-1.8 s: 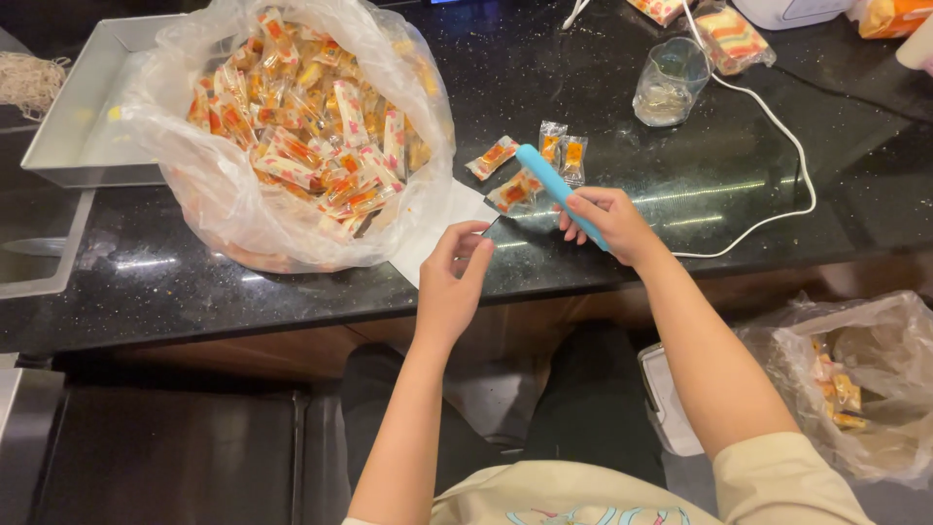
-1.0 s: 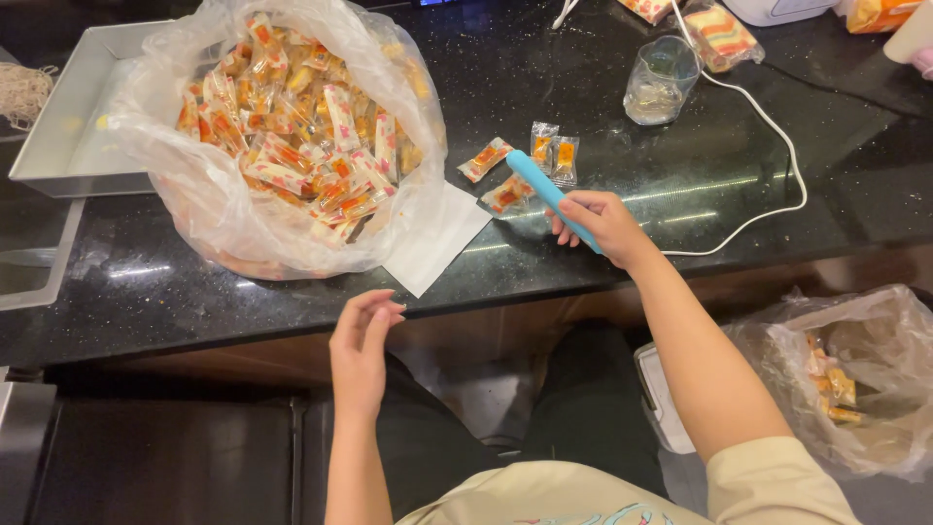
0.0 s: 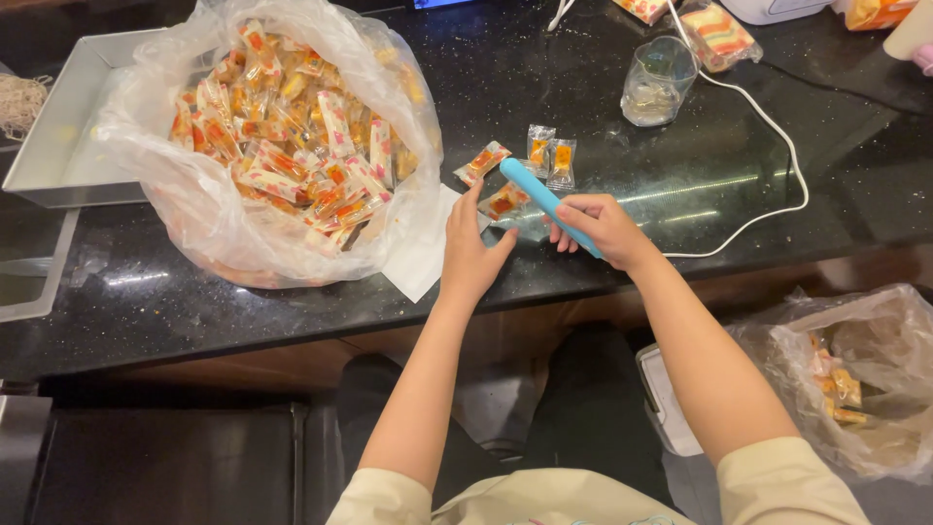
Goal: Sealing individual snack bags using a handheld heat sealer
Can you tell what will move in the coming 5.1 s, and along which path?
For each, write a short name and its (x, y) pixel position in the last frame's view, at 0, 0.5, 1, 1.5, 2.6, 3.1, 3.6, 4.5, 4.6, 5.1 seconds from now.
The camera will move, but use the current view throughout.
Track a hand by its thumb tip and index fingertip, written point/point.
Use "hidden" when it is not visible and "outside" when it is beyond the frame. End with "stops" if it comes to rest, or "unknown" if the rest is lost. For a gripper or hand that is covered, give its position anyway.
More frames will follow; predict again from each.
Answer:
left hand: (513, 232)/(480, 179) (507, 227)/(496, 201) stops

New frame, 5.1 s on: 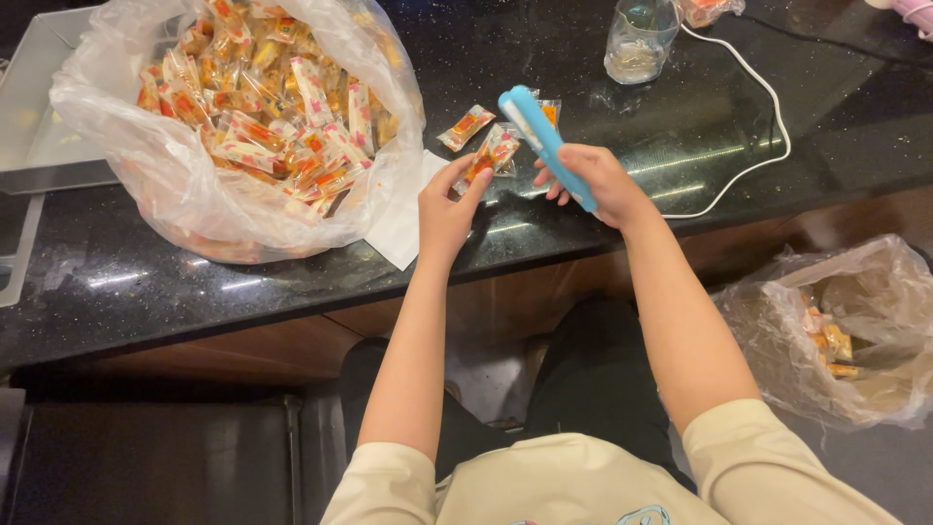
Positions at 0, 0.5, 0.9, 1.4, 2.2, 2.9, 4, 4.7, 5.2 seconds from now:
blue handheld heat sealer: (550, 146) (563, 131) (564, 132) (565, 132) (566, 131) (564, 131) (568, 130) (554, 143) (551, 136)
orange snack in floral wrapper: (487, 159) (479, 155) (474, 152) (474, 148) (464, 149) (453, 147) stops
left hand: (491, 172)/(479, 156) (488, 169)/(475, 149) (482, 165)/(470, 149) (474, 161)/(469, 150) (472, 171)/(462, 148) (343, 125)/(357, 97) (506, 159)/(496, 151) (491, 154)/(492, 159) (493, 152)/(496, 150)
right hand: (555, 151)/(541, 169) (575, 128)/(551, 150) (575, 128)/(550, 151) (574, 127)/(551, 148) (573, 128)/(550, 146) (574, 129)/(548, 148) (575, 126)/(552, 145) (556, 149)/(551, 155) (560, 151)/(557, 141)

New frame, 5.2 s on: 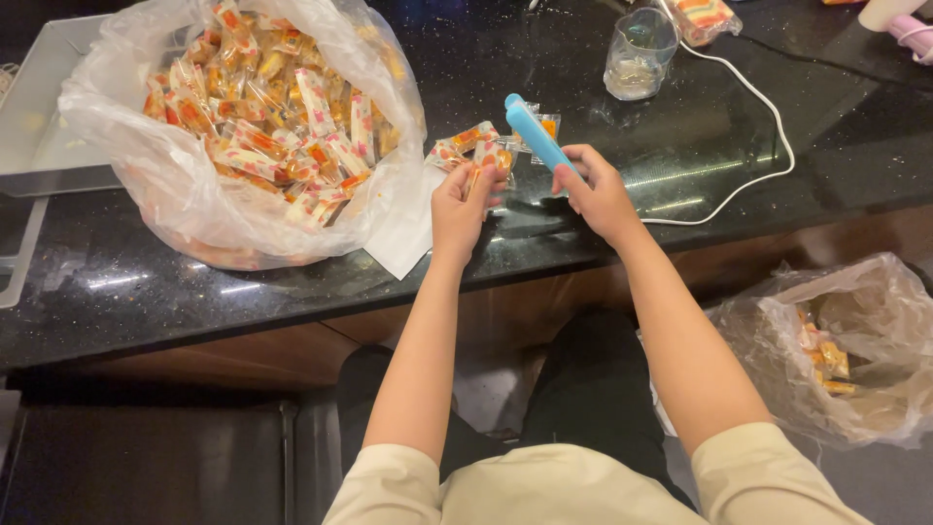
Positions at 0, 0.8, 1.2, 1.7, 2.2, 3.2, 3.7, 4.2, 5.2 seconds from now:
blue handheld heat sealer: (548, 150) (539, 164) (534, 168) stops
left hand: (491, 165)/(494, 163) (503, 172)/(503, 175) (512, 176)/(508, 179) stops
right hand: (557, 166)/(554, 156) (549, 166)/(553, 197) (548, 173)/(548, 199) stops

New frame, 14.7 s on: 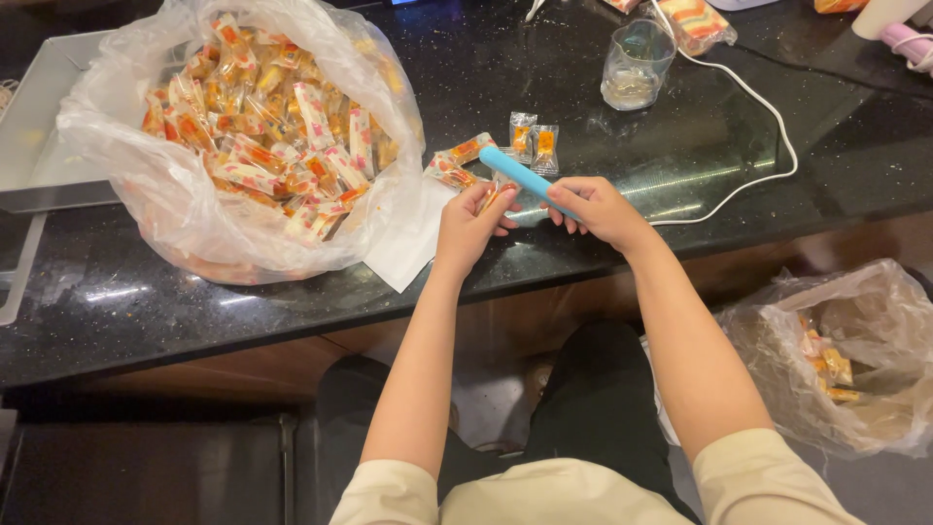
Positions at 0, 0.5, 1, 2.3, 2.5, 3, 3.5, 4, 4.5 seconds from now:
blue handheld heat sealer: (534, 184) (534, 183) (533, 182) (556, 156) stops
orange snack in floral wrapper: (490, 197) (490, 196) (491, 196) (482, 180) (480, 178) (480, 179) (475, 171) (477, 154) (483, 166)
left hand: (513, 192)/(511, 194) (514, 193)/(512, 194) (513, 193)/(511, 194) (494, 180)/(495, 186) (493, 180)/(487, 181) (483, 174)/(492, 190) (475, 202)/(468, 164) (480, 186)/(462, 153) (488, 191)/(472, 162)
right hand: (549, 190)/(548, 212) (548, 189)/(552, 216) (548, 190)/(553, 217) (569, 166)/(557, 185) stops

